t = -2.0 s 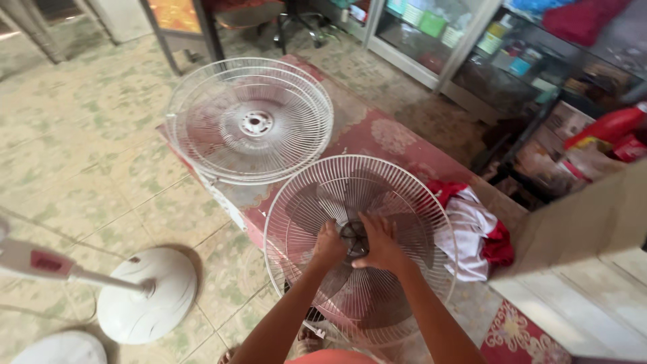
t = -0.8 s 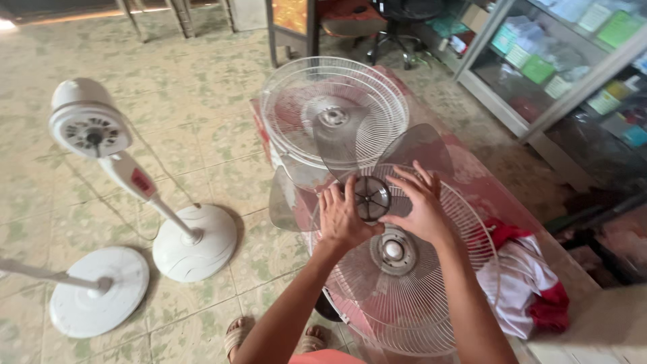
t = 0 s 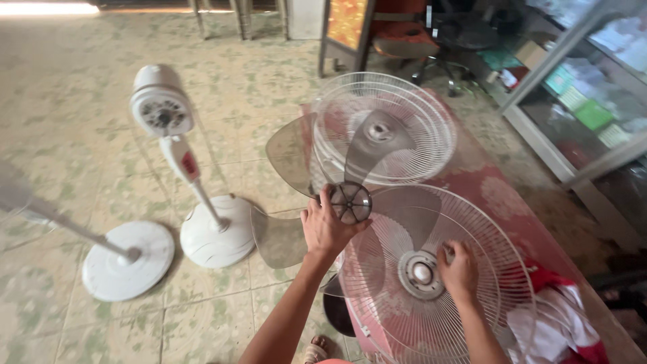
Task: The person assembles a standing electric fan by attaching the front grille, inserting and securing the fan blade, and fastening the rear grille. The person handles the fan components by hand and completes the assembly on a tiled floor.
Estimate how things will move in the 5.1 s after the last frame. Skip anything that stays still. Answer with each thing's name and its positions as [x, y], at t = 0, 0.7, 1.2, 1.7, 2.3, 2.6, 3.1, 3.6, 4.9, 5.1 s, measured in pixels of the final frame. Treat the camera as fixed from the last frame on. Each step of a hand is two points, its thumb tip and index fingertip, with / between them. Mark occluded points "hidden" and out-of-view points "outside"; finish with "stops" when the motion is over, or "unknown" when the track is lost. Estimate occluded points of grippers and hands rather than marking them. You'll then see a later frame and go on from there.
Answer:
translucent gray fan blade: [350, 202] [203, 209] [66, 246] outside outside outside outside outside outside outside
left hand: [369, 224]/[330, 185] [235, 216]/[173, 208] [109, 244]/[24, 251] [10, 276]/outside outside [13, 248]/outside outside outside outside outside
right hand: [439, 248]/[446, 244] [350, 212]/[352, 208] [222, 211]/[224, 206] [94, 221]/[96, 212] outside outside outside outside outside outside

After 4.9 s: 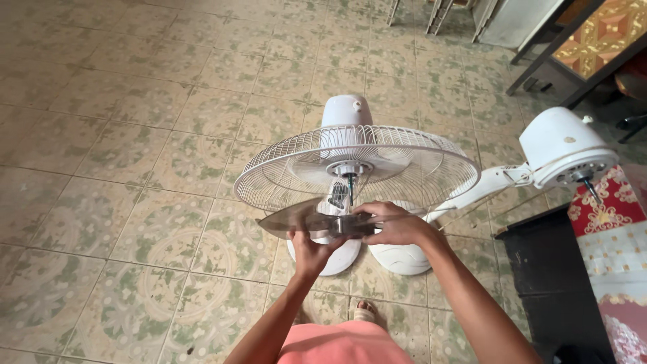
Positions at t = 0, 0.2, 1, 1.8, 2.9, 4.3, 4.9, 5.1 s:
translucent gray fan blade: [348, 225] [349, 219] [351, 207] [348, 197] [345, 184] [330, 190] stops
left hand: [345, 239]/[313, 210] [348, 233]/[329, 216] [347, 225]/[329, 211] [347, 214]/[329, 199] [337, 200]/[310, 183] outside outside outside
right hand: [368, 243]/[355, 216] [367, 235]/[354, 210] [367, 226]/[355, 198] [365, 219]/[355, 193] [360, 204]/[368, 175] outside outside outside

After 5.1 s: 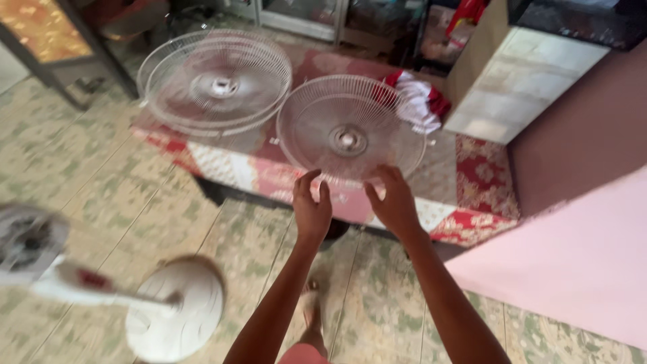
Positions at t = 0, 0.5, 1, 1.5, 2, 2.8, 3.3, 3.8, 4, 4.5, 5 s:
small white blade locking cap: [348, 140] [348, 140] [337, 153] [316, 128] [232, 166] outside outside outside outside outside outside
left hand: [323, 182]/[318, 171] [325, 146]/[321, 139] [305, 149]/[301, 147] [285, 157]/[278, 155] [229, 219]/[219, 217] outside outside outside outside outside outside
right hand: [366, 186]/[372, 172] [356, 161]/[361, 154] [337, 164]/[335, 155] [311, 137]/[313, 133] [232, 155]/[238, 171] outside outside outside outside outside outside

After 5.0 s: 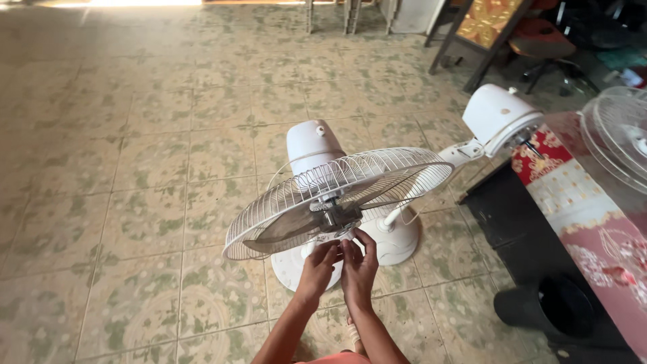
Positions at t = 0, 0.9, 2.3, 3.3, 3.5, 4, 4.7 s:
left hand: [332, 248]/[339, 242] [328, 246]/[335, 243] [337, 239]/[345, 238] [334, 235]/[348, 241] stops
right hand: [345, 244]/[353, 232] [341, 240]/[353, 231] [344, 234]/[348, 232] [357, 230]/[336, 247] [359, 229]/[337, 250] [334, 239]/[347, 229] [353, 227]/[337, 243]

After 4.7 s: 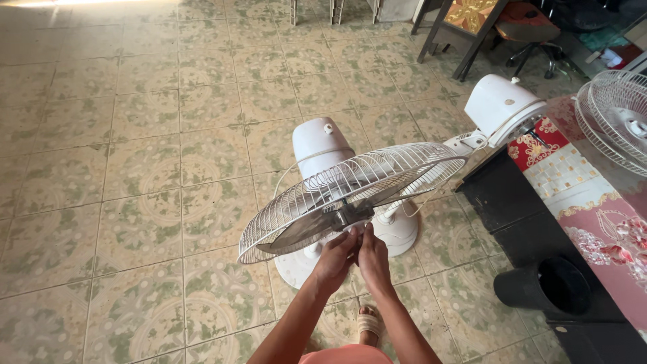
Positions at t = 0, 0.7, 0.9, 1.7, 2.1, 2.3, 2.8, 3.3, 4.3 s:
right hand: [370, 225]/[353, 242] [354, 243]/[366, 228] [355, 237]/[366, 226] [360, 229]/[361, 233] [353, 232]/[363, 223] [356, 236]/[364, 222] [365, 229]/[351, 234] [358, 226]/[357, 229] [376, 233]/[367, 226]

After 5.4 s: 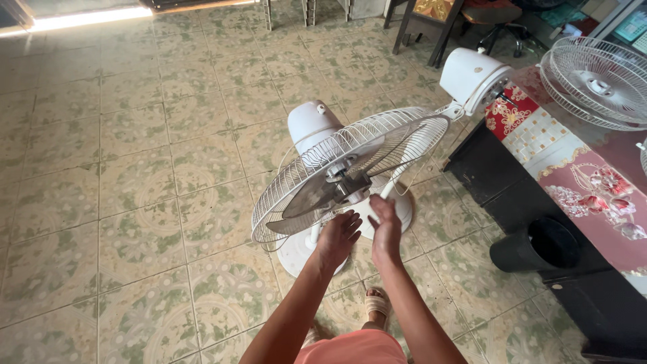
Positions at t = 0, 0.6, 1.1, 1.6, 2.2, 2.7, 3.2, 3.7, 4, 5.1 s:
small white blade locking cap: [357, 197] [353, 198] [356, 199] [354, 199] [353, 197] [356, 200] [359, 201] [351, 201] [340, 206] hidden
left hand: [345, 216]/[354, 212] [347, 209]/[357, 207] [336, 188]/[351, 194] [339, 182]/[356, 195] [341, 181]/[351, 196] [339, 186]/[356, 200] [347, 183]/[359, 192] [351, 210]/[375, 201] [400, 194]/[408, 192] outside
right hand: [393, 201]/[372, 197] [358, 194]/[353, 208] [351, 205]/[358, 206] [348, 204]/[355, 204] [347, 206]/[354, 206] [348, 205]/[354, 208] [356, 206]/[360, 207] [357, 214]/[363, 209] [418, 195]/[426, 187] outside

